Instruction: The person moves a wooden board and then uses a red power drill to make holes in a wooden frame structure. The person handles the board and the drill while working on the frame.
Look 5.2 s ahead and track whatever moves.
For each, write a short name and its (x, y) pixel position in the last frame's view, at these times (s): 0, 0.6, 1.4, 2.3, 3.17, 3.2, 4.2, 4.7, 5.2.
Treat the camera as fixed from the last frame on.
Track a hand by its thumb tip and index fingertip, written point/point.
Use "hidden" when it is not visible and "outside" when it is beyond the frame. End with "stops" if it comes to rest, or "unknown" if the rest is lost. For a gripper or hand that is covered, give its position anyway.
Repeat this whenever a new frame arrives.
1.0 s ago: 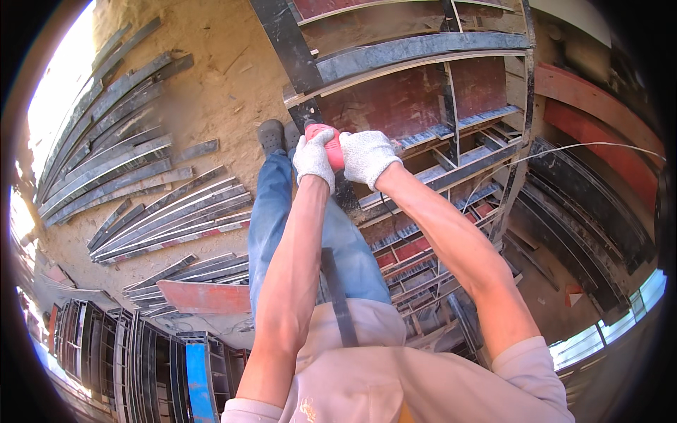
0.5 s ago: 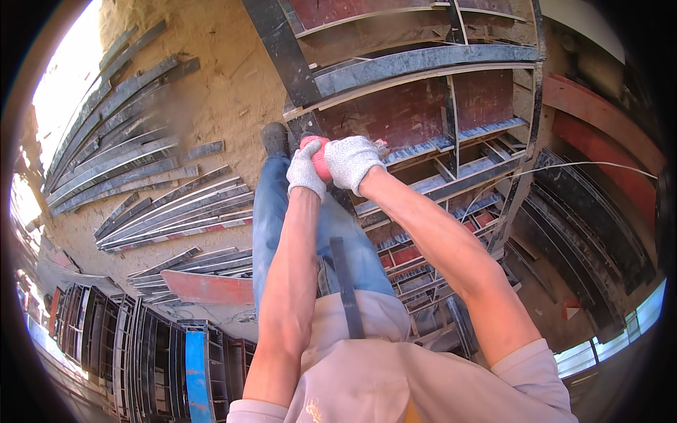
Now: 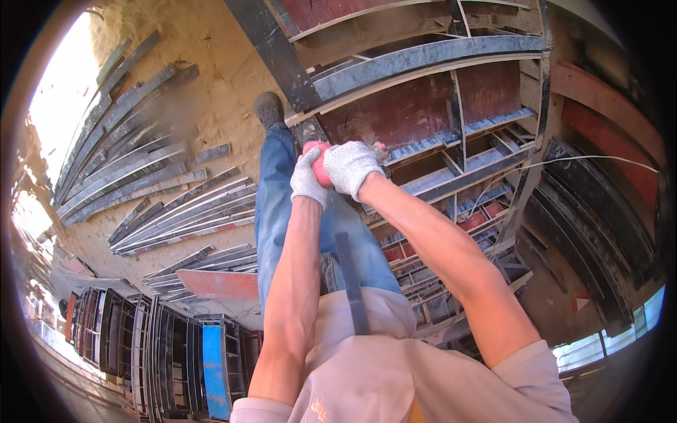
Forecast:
red power drill: (319, 162) (313, 160) (316, 157) (325, 176) (337, 117) (336, 115) (319, 110) (325, 137) (338, 167)
left hand: (317, 148)/(318, 145) (310, 145)/(318, 142) (309, 145)/(314, 143) (320, 166)/(321, 166) (290, 231)/(276, 222) (290, 234)/(276, 225) (294, 236)/(279, 228) (292, 221)/(275, 211) (341, 163)/(341, 155)
right hand: (336, 172)/(335, 166) (330, 168)/(330, 163) (330, 173)/(329, 160) (355, 194)/(350, 173) (322, 163)/(331, 158) (319, 160)/(329, 155) (318, 147)/(327, 142) (329, 180)/(335, 178) (369, 202)/(365, 162)

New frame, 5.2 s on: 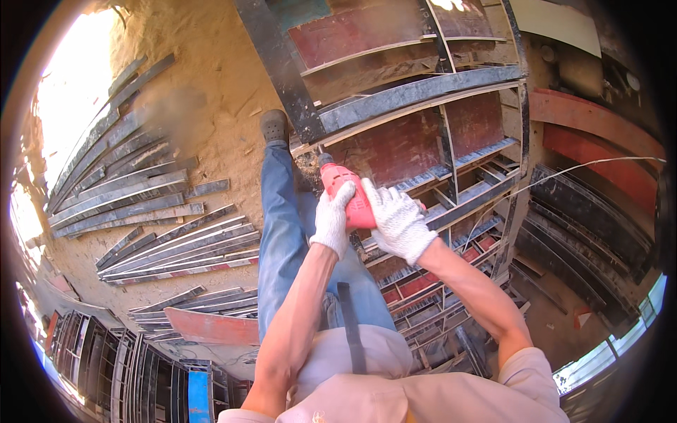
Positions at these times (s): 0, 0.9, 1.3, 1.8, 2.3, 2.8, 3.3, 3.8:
red power drill: (346, 190) (325, 149) (318, 156) (315, 156) (308, 149) (316, 158) (294, 81) (248, 5)
left hand: (350, 185)/(348, 181) (330, 137)/(323, 139) (316, 147)/(318, 148) (310, 150)/(317, 148) (305, 137)/(319, 135) (322, 149)/(309, 146) (306, 72)/(274, 76) outside/(238, 10)
right hand: (376, 223)/(372, 184) (345, 175)/(347, 145) (340, 165)/(339, 139) (335, 165)/(336, 145) (317, 152)/(320, 148) (338, 176)/(342, 154) (320, 112)/(326, 79) (268, 8)/outside

